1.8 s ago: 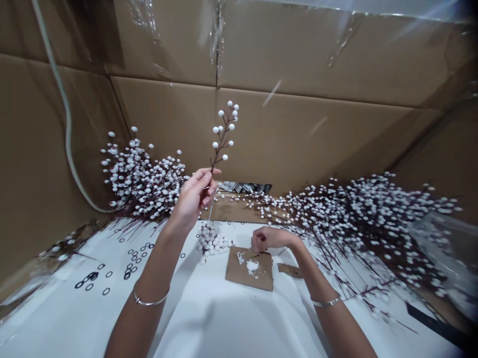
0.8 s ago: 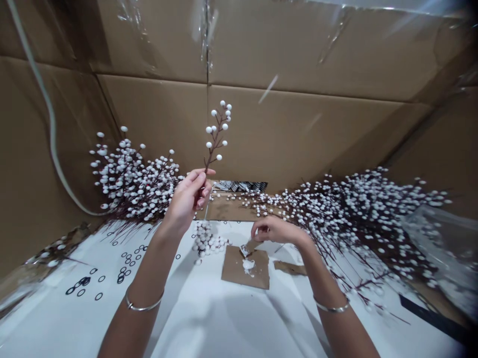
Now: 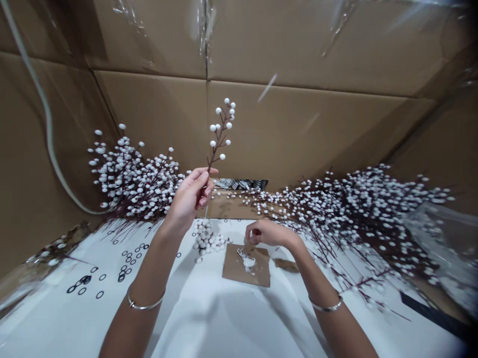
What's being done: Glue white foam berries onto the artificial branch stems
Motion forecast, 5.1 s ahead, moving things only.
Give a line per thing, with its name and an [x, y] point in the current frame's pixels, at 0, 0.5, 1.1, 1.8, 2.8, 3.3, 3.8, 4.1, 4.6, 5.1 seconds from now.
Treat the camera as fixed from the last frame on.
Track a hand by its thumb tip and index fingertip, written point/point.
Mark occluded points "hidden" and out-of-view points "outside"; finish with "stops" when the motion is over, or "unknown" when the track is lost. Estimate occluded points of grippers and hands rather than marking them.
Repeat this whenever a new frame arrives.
brown branch stem with white berries: [217, 140] [215, 141] [231, 151] [259, 152] [259, 151] [271, 170] [269, 166] [269, 166] [273, 166] [276, 166]
small cardboard glue spreader: [247, 249] [250, 211] [272, 178] [270, 178] [274, 176] [298, 169] [297, 170] [296, 170] [318, 165] [322, 166]
left hand: [210, 173]/[217, 174] [209, 172]/[215, 173] [222, 176]/[226, 183] [243, 187]/[238, 193] [243, 187]/[238, 192] [250, 195]/[244, 201] stops
right hand: [253, 242]/[248, 242] [261, 212]/[259, 210] [281, 187]/[280, 185] [283, 189]/[285, 183] [288, 188]/[288, 182] [311, 181]/[313, 176] [311, 182]/[313, 178] [311, 182]/[312, 179] [330, 177]/[333, 174] [335, 176]/[336, 175]

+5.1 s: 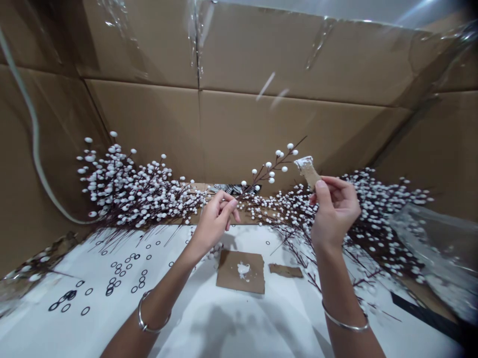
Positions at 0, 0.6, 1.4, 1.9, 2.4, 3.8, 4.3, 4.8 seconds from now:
brown branch stem with white berries: [265, 172] [266, 173] [268, 185] [275, 197] [274, 196] [246, 175] [246, 176] [250, 177]
small cardboard glue spreader: [308, 172] [307, 172] [333, 168] [327, 172] [326, 173] [240, 255] [242, 254] [245, 253]
left hand: [238, 200]/[234, 207] [239, 200]/[235, 207] [236, 201]/[234, 209] [238, 207]/[237, 214] [238, 207]/[238, 213] [218, 192]/[217, 200] stops
right hand: [320, 182]/[322, 180] [320, 182]/[322, 179] [343, 180]/[344, 178] [341, 182]/[342, 179] [339, 181]/[341, 180] [247, 246]/[241, 247] [250, 246]/[243, 247] [251, 217]/[247, 219]

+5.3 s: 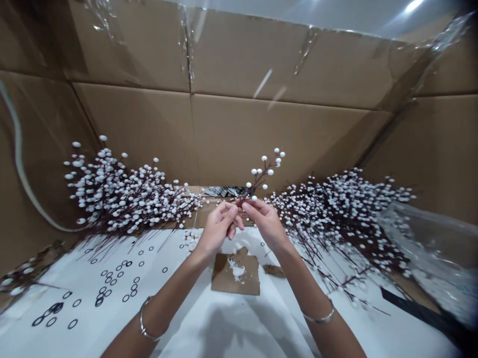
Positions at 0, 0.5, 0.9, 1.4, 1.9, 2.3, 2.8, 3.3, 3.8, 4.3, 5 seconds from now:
brown branch stem with white berries: [258, 182] [265, 176] [260, 175] [259, 174] [246, 176] [244, 171] [239, 178] stops
white foam berry: hidden hidden hidden hidden [218, 204] [230, 203] [230, 199] [234, 200] [236, 201] stops
left hand: [241, 205]/[239, 213] [204, 221]/[204, 226] [205, 231]/[201, 233] [198, 234]/[197, 234] [221, 205]/[222, 201] [231, 208]/[230, 201] [228, 198]/[229, 194] [231, 200]/[232, 197] [233, 202]/[233, 198] stops
right hand: [244, 206]/[238, 202] [261, 198]/[260, 200] [260, 197]/[258, 202] [261, 197]/[259, 203] [249, 202]/[247, 210] [247, 206]/[244, 211] [245, 209]/[244, 216] stops

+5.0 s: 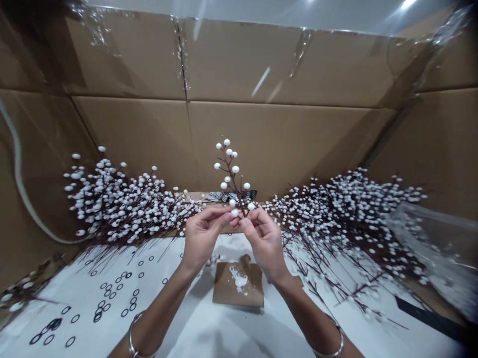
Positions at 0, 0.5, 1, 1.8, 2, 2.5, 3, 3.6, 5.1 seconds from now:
brown branch stem with white berries: [236, 187] [234, 188] [242, 181] [274, 182] [270, 183] [259, 191] [251, 198] [241, 205] [240, 206]
white foam berry: hidden hidden hidden hidden hidden hidden [213, 213] [219, 207] [230, 210]
left hand: [233, 214]/[232, 209] [233, 214]/[233, 209] [244, 230]/[249, 233] [249, 236]/[253, 243] [211, 226]/[213, 232] [201, 237]/[196, 240] [217, 216]/[214, 212] [220, 206]/[219, 201] [230, 212]/[225, 209]
right hand: [242, 218]/[244, 226] [242, 216]/[242, 223] [244, 212]/[237, 213] [265, 200]/[262, 199] [261, 204]/[261, 200] [257, 205]/[255, 205] [250, 207]/[246, 208] [239, 216]/[246, 224] [237, 221]/[240, 220]

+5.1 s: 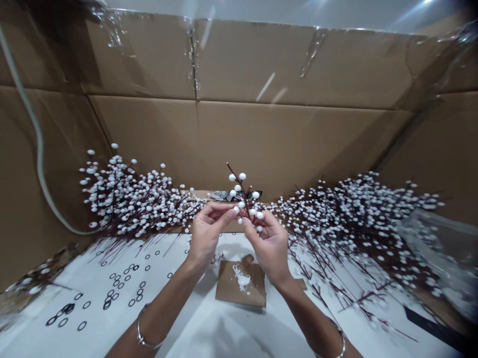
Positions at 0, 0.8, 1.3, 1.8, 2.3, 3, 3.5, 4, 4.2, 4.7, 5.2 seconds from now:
brown branch stem with white berries: [246, 206] [248, 205] [247, 204] [268, 197] [260, 197] [272, 212] [268, 217] [267, 217] [267, 217] [267, 218] [254, 220]
white foam berry: [236, 210] [237, 210] [236, 209] [256, 206] hidden hidden hidden hidden hidden hidden hidden
left hand: [236, 211]/[231, 209] [238, 212]/[233, 209] [236, 210]/[234, 203] [226, 200]/[239, 199] [259, 238]/[256, 243] [215, 228]/[214, 236] [211, 233]/[206, 234] unknown
right hand: [243, 221]/[246, 220] [245, 220]/[245, 216] [244, 216]/[243, 213] [264, 204]/[260, 201] [266, 205]/[253, 198] [278, 198]/[279, 196] [269, 202]/[269, 202] [268, 203]/[268, 203] [268, 203]/[268, 203] [268, 204]/[267, 203] [252, 215]/[251, 221]

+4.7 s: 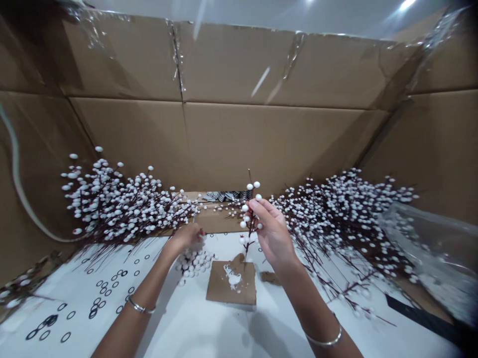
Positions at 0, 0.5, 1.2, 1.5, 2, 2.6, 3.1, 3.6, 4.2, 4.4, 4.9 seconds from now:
brown branch stem with white berries: [250, 216] [238, 218] [238, 217] [238, 218] [237, 217] [234, 216] [241, 221] [238, 223] [243, 231] [253, 232] [262, 248]
white foam berry: hidden [219, 208] [224, 210] [225, 211] [225, 212] [224, 210] [238, 198] hidden hidden hidden hidden
left hand: [204, 239]/[204, 239] [217, 207]/[219, 202] [222, 212]/[222, 207] [223, 213]/[221, 207] [224, 216]/[221, 211] [224, 213]/[221, 207] [229, 215]/[242, 228] [240, 233]/[243, 236] [246, 247]/[247, 252] [233, 229]/[240, 236] [185, 247]/[187, 245]
right hand: [250, 202]/[251, 202] [235, 214]/[235, 220] [234, 217]/[239, 224] [236, 220]/[240, 224] [237, 220]/[236, 220] [233, 216]/[232, 217] [244, 205]/[241, 202] [252, 200]/[243, 197] [256, 198]/[251, 201] [262, 197]/[259, 201] [268, 196]/[263, 202]

